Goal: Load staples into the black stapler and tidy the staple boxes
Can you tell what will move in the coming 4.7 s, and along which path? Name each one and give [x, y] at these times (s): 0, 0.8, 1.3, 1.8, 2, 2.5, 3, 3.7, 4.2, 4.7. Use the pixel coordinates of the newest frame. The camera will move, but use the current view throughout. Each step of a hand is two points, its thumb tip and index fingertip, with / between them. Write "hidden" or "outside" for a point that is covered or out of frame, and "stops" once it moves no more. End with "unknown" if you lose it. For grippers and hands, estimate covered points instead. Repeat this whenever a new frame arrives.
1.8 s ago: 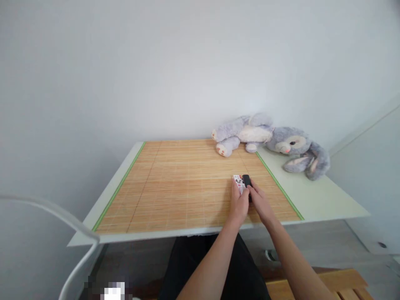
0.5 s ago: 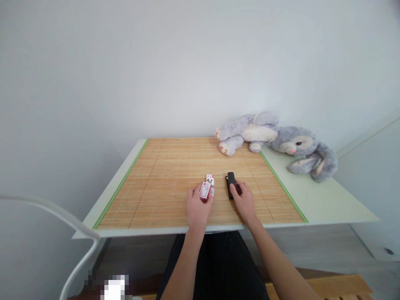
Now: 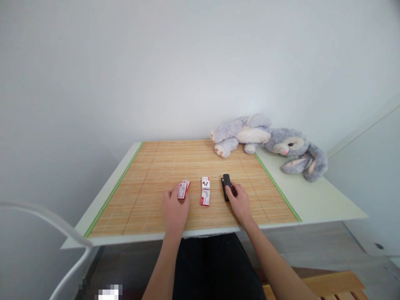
black stapler: [226, 187] [226, 187] [226, 187] [225, 187] [226, 186] [209, 191] [204, 189] [215, 190] stops
red and white staple box with sliding sleeve: [205, 197] [205, 197] [205, 197] [206, 197] [205, 197] [209, 208] [209, 208] [209, 208] [209, 209] [208, 206]
red and white staple box: [182, 192] [181, 201] [178, 195] [174, 196] stops
left hand: [186, 194]/[180, 185] [183, 201]/[178, 193] [181, 192]/[175, 188] [210, 196]/[208, 185] [209, 197]/[204, 187] [209, 212]/[207, 198] [209, 209]/[205, 198] [211, 209]/[205, 195] [205, 218]/[205, 207] [201, 213]/[203, 202]
right hand: [229, 187]/[228, 185] [229, 187]/[227, 185] [229, 187]/[227, 186] [228, 187]/[227, 185] [224, 190]/[228, 183] [215, 195]/[210, 187] [197, 195]/[197, 188] [235, 185]/[233, 179] [249, 190]/[247, 189] [219, 203]/[219, 209]

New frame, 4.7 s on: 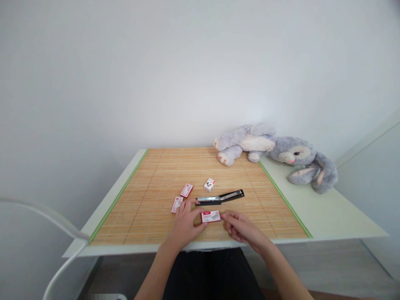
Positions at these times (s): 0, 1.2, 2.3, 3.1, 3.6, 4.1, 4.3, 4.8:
red and white staple box with sliding sleeve: [211, 217] [204, 216] [201, 217] [211, 216] [204, 217] stops
left hand: [204, 224]/[206, 212] [200, 223]/[198, 201] [194, 221]/[197, 212] [195, 222]/[196, 213] [198, 224]/[199, 213] [201, 228]/[197, 204] [202, 225]/[199, 203] [201, 223]/[199, 204]
right hand: [223, 214]/[222, 221] [206, 206]/[204, 201] [202, 216]/[200, 220] [223, 221]/[219, 213] [212, 222]/[208, 222] [230, 201]/[229, 188] [246, 194]/[247, 184] [223, 207]/[223, 184]

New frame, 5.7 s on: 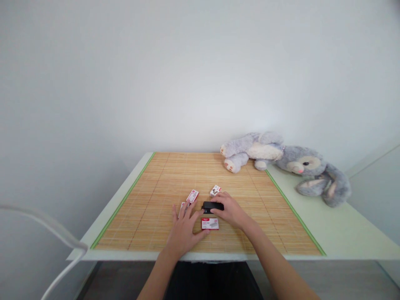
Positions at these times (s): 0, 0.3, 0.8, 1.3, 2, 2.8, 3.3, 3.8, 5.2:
black stapler: [213, 207] [214, 207] [215, 208] [214, 208] [214, 208] [214, 208] [214, 208] [214, 209] [229, 208]
red and white staple box with sliding sleeve: [210, 223] [210, 223] [210, 223] [210, 225] [193, 219] [193, 213] [182, 213] [165, 218] hidden
red and white staple box: [193, 196] [193, 196] [193, 196] [193, 196] [193, 196] [194, 197] [181, 198] [161, 202] [161, 201]
small white box with black picture: [215, 191] [215, 191] [215, 191] [215, 191] [215, 191] [215, 191] [215, 191] [215, 191] [173, 198]
left hand: [206, 230]/[205, 212] [206, 230]/[205, 212] [205, 230]/[206, 211] [204, 230]/[206, 219] [192, 223]/[189, 220] [195, 214]/[193, 197] [184, 213]/[182, 202] [168, 217]/[162, 206] [174, 210]/[177, 200]
right hand: [212, 211]/[209, 205] [212, 211]/[209, 204] [213, 211]/[211, 204] [213, 211]/[211, 203] [214, 211]/[211, 203] [213, 211]/[211, 203] [214, 211]/[212, 203] [214, 211]/[212, 203] [231, 210]/[229, 204]

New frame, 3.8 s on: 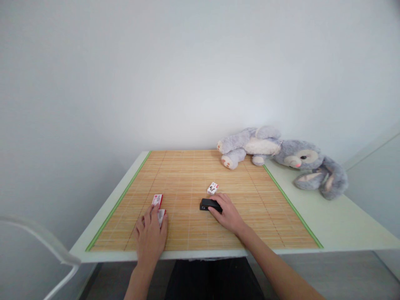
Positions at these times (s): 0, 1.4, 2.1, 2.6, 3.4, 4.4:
black stapler: [211, 206] [227, 205] [227, 205] [208, 210] [168, 210] [168, 211]
small white box with black picture: [212, 188] [170, 197] [165, 200] [164, 201] stops
left hand: [164, 216]/[159, 205] [171, 209]/[174, 199] [163, 209]/[159, 198] [162, 208]/[160, 202] [157, 210]/[159, 203] [157, 211]/[157, 203]
right hand: [211, 208]/[209, 200] [228, 207]/[227, 200] [228, 206]/[227, 200] [205, 226]/[207, 215] [167, 228]/[171, 211] [190, 222]/[190, 203]

